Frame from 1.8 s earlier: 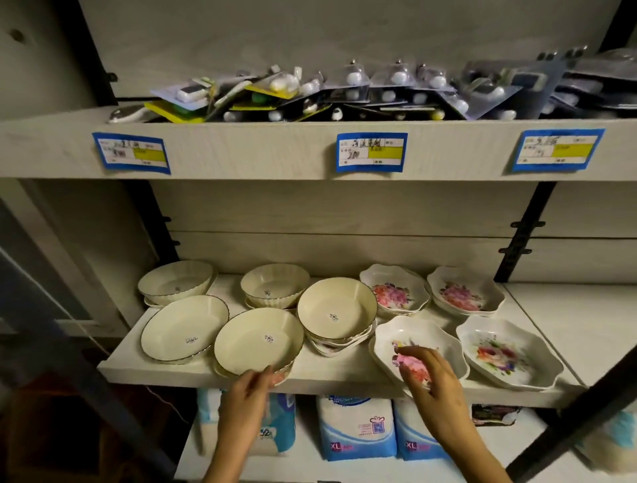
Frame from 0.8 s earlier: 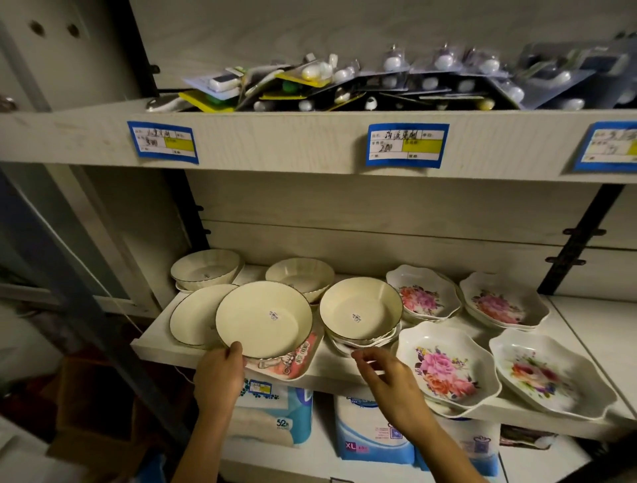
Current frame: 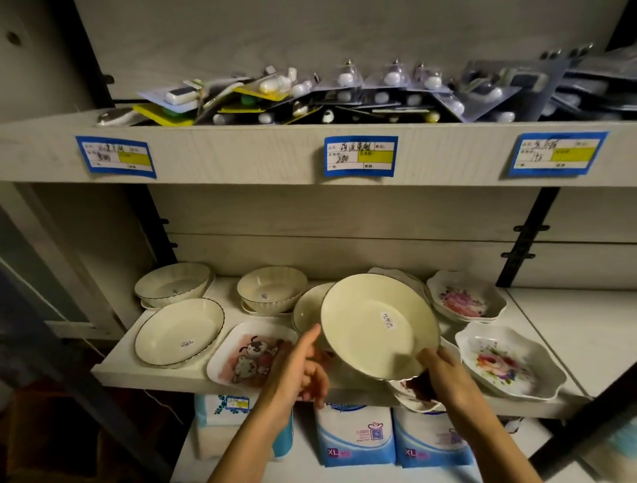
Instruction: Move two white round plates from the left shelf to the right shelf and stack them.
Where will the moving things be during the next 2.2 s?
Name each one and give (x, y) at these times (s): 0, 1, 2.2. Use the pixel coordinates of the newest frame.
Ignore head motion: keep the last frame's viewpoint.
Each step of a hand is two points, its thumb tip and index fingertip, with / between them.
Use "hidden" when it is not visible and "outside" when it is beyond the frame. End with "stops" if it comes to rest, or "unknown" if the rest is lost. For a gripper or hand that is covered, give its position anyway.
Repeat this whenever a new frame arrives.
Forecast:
white round plate with dark rim: (379, 326) (419, 339) (534, 388)
white round plate with dark rim: (311, 307) (332, 315) (412, 366)
left hand: (319, 330)/(330, 365) (318, 338)/(328, 355) (346, 384)/(346, 416)
right hand: (423, 354)/(413, 363) (459, 366)/(450, 379) (601, 431)/(591, 443)

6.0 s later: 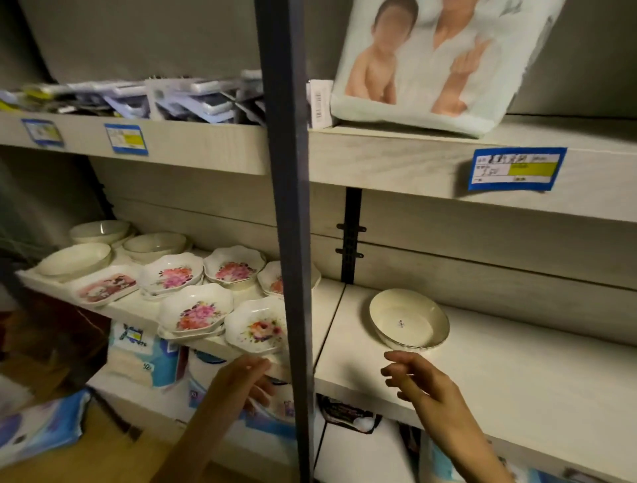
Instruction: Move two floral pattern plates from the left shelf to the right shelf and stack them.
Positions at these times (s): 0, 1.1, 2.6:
scalloped pink floral plate: (195, 311) (166, 303) (146, 288)
left hand: (271, 358)/(277, 380) (162, 303)/(158, 321) (147, 279)/(143, 295)
right hand: (393, 370)/(382, 360) (190, 330)/(183, 325) (198, 320)/(186, 323)

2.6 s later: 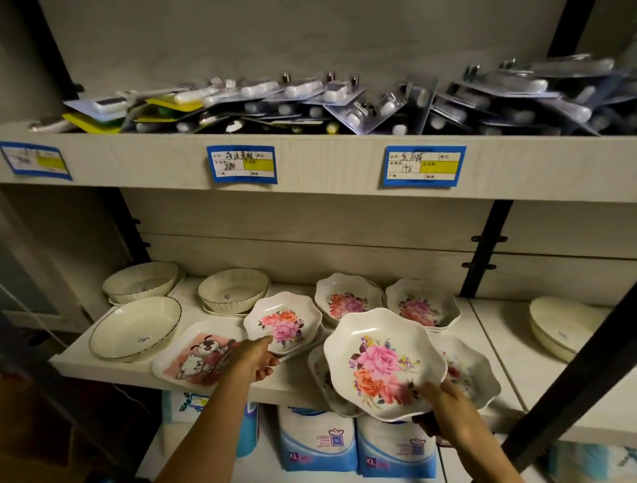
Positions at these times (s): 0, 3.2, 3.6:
scalloped pink floral plate: (384, 364) outside outside
scalloped pink floral plate: (283, 323) (636, 416) (636, 403)
left hand: (272, 336)/(277, 359) outside outside
right hand: (424, 387)/(416, 395) outside outside

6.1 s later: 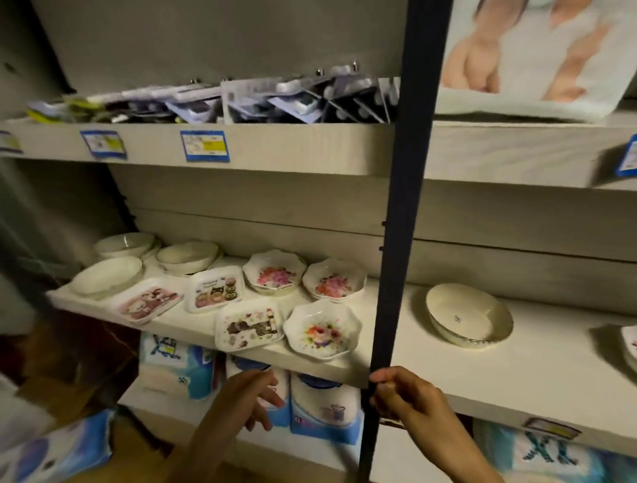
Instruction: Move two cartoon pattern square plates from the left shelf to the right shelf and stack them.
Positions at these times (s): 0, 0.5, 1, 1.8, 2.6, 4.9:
square cartoon giraffe plate: (249, 325) (249, 325) (239, 324) (230, 331) (227, 324) outside
left hand: (270, 378)/(277, 394) (215, 330)/(216, 350) (212, 342)/(219, 346) (181, 295)/(181, 308) (192, 303)/(193, 305) unknown
right hand: (377, 389)/(367, 386) (293, 354)/(285, 352) (267, 346)/(259, 343) (255, 333)/(263, 326) (263, 335)/(266, 327) outside

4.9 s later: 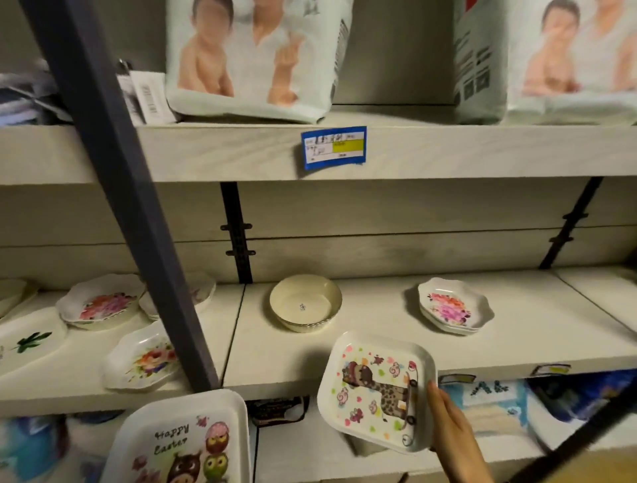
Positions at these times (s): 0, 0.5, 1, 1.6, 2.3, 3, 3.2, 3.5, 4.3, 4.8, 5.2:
square cartoon giraffe plate: (378, 390) (429, 317) (407, 312) (463, 290) (463, 290) hidden hidden hidden hidden hidden hidden
square Happy Easter owl plate: hidden hidden (294, 363) (344, 335) (376, 311) (373, 327) (371, 325) (371, 325) (371, 325) (371, 325) hidden
right hand: (425, 383)/(414, 382) (421, 344)/(411, 354) (386, 350)/(378, 351) (391, 329)/(389, 340) (413, 314)/(416, 315) (417, 322)/(417, 319) (413, 312)/(422, 307) (401, 312)/(396, 304) (143, 383)/(136, 371) (48, 374)/(43, 366) outside

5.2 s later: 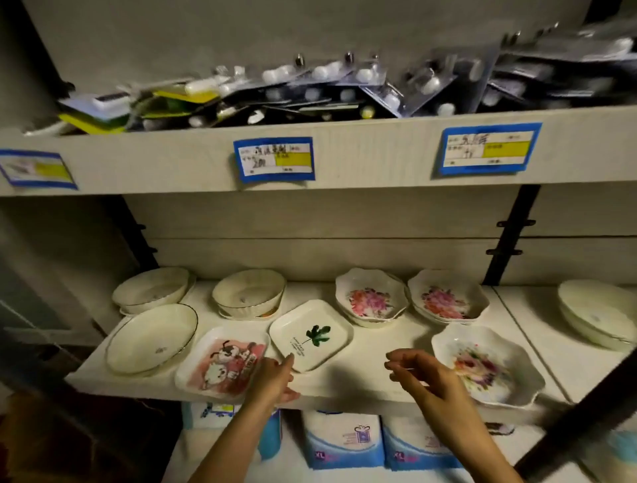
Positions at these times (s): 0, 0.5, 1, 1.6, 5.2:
square green leaf plate: (311, 335) (313, 339) (340, 352) (348, 359) outside
square pink cartoon puppy plate: (223, 364) (223, 364) (223, 364) (224, 361) outside
left hand: (295, 357)/(290, 367) (293, 364)/(296, 361) (309, 388)/(304, 383) (201, 368)/(193, 398) outside
right hand: (393, 368)/(386, 361) (390, 372)/(381, 370) (357, 377)/(357, 378) (369, 378)/(365, 382) outside

